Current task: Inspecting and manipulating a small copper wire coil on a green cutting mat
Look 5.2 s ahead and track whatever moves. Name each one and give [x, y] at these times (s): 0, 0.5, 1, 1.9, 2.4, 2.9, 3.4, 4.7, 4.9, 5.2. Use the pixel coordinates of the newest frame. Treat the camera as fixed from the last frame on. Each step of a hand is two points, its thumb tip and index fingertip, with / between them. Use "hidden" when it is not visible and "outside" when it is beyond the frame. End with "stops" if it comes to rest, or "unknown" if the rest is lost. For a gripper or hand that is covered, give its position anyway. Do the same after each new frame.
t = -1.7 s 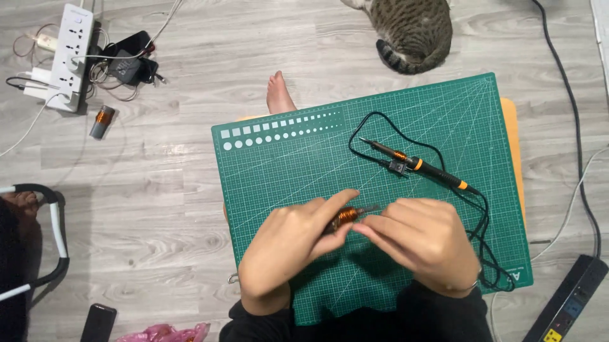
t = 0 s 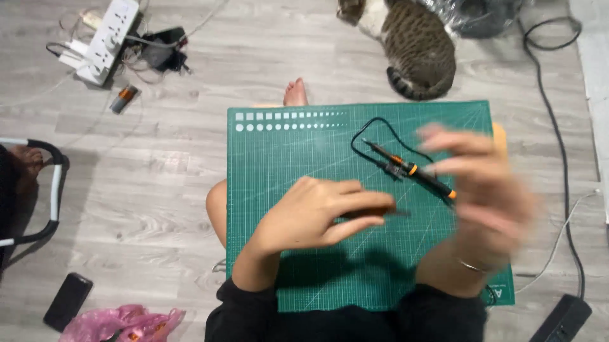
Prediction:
copper wire coil on a dark rod: [373, 211] [351, 187] [345, 192] [346, 160] [354, 186] [362, 191] [364, 223] [371, 179] [372, 182] [379, 221]
left hand: [379, 224]/[391, 206] [366, 194]/[375, 176] [354, 201]/[363, 183] [358, 161]/[360, 136] [356, 184]/[378, 172] [362, 190]/[384, 175] [363, 233]/[366, 215] [373, 194]/[367, 170] [377, 202]/[383, 166] [377, 236]/[394, 214]

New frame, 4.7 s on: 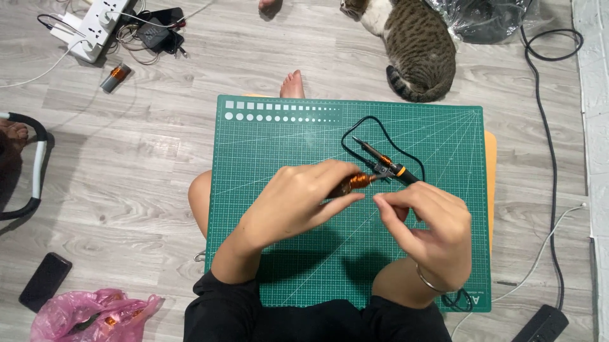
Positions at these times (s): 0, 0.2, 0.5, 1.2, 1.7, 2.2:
copper wire coil on a dark rod: [357, 181] [356, 185] [359, 225] [361, 179] [364, 247] [363, 190]
left hand: [358, 197]/[354, 173] [360, 206]/[368, 170] [356, 241]/[375, 220] [360, 191]/[371, 167] [360, 256]/[380, 229] [362, 200]/[369, 179]
right hand: [375, 205]/[380, 203] [378, 205]/[391, 205] [381, 221]/[385, 214] [378, 195]/[384, 194] [387, 240]/[388, 235] [377, 209]/[383, 206]

